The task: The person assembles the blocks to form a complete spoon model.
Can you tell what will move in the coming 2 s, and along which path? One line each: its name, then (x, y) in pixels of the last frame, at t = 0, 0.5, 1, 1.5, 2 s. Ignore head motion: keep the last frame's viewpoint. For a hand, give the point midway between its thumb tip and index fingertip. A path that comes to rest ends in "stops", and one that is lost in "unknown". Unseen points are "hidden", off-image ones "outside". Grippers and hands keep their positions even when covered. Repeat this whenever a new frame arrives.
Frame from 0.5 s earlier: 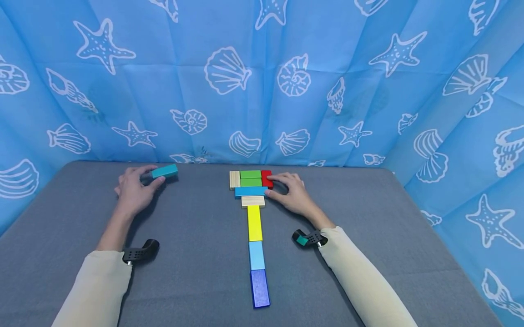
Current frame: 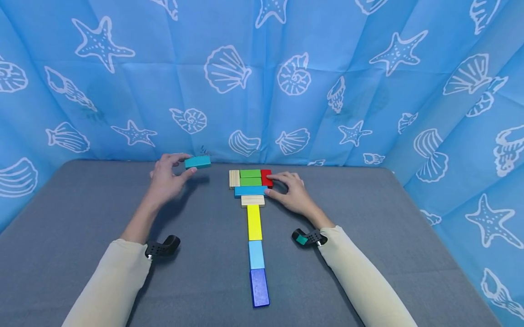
teal rectangular block: (197, 162) (235, 158) (247, 161) (249, 164) (250, 165)
left hand: (197, 163) (236, 158) (250, 160) stops

